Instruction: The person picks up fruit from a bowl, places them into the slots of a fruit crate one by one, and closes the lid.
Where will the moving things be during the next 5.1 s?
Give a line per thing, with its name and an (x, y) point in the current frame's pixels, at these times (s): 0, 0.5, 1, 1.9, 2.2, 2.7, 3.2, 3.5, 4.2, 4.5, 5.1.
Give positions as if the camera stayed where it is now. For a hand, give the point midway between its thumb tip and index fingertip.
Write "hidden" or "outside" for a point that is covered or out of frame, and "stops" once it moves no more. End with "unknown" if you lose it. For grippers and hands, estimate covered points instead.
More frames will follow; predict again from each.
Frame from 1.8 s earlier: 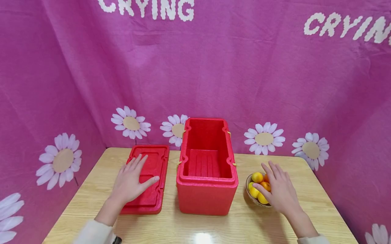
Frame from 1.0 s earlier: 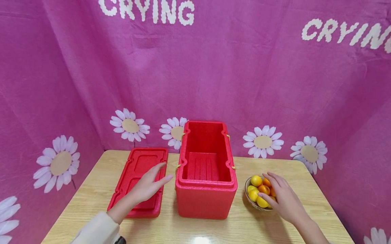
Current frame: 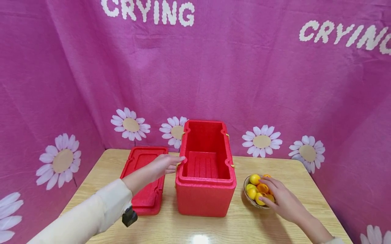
small yellow fruit: (260, 199) (260, 199) (260, 199) (261, 198) (261, 198) (262, 193) (260, 187) (259, 182) (252, 165) (248, 159) (236, 146)
right hand: (258, 186) (257, 187) (259, 192) (259, 196) (259, 196) (259, 191) (257, 184) (256, 179) (251, 164) (247, 158) (235, 145)

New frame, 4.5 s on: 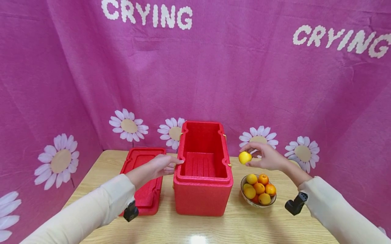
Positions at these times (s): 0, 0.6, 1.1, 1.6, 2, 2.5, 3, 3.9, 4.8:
small yellow fruit: (245, 158) (232, 146) (222, 142) (210, 137) (203, 134) (203, 134) (195, 132) (204, 155) (204, 155)
right hand: (244, 157) (232, 145) (221, 142) (210, 136) (204, 134) (204, 135) (199, 136) (202, 136) (215, 140)

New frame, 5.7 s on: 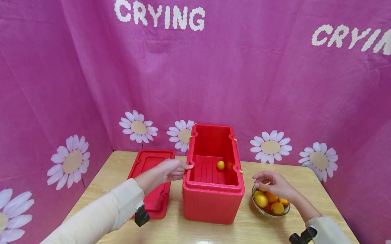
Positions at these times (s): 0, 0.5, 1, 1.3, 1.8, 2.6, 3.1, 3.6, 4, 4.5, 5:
small yellow fruit: (261, 201) (261, 201) (261, 201) (261, 200) (260, 195) (258, 185) (257, 176) (252, 167) (248, 160) (243, 155) (237, 154)
right hand: (254, 179) (258, 194) (258, 199) (258, 198) (257, 193) (255, 183) (255, 174) (250, 165) (246, 159) (241, 153) (234, 151)

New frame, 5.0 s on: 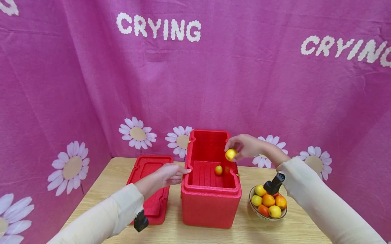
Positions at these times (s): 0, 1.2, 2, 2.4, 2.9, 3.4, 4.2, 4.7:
small yellow fruit: (231, 155) (206, 139) (202, 138) (195, 144) (200, 166) stops
right hand: (231, 155) (209, 140) (205, 141) (201, 148) (203, 146) (211, 147) (239, 167) (258, 193)

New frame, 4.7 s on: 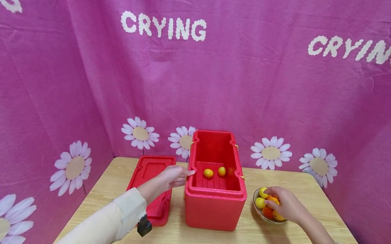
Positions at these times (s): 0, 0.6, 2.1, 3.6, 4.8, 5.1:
small yellow fruit: (279, 216) (279, 213) (277, 211) (262, 193) (252, 164) (250, 160)
right hand: (263, 195) (272, 209) (272, 206) (259, 189) (250, 163) (248, 160)

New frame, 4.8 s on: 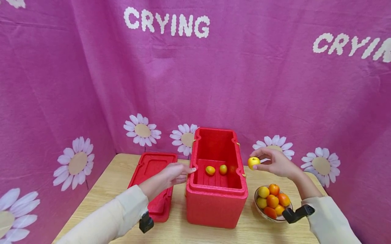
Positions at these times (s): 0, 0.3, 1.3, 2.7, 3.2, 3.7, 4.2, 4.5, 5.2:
small yellow fruit: (254, 163) (252, 159) (233, 150) (209, 143) (210, 150) (205, 160) stops
right hand: (252, 162) (250, 158) (232, 148) (208, 141) (210, 142) (215, 134) (242, 150) (254, 166) (260, 187)

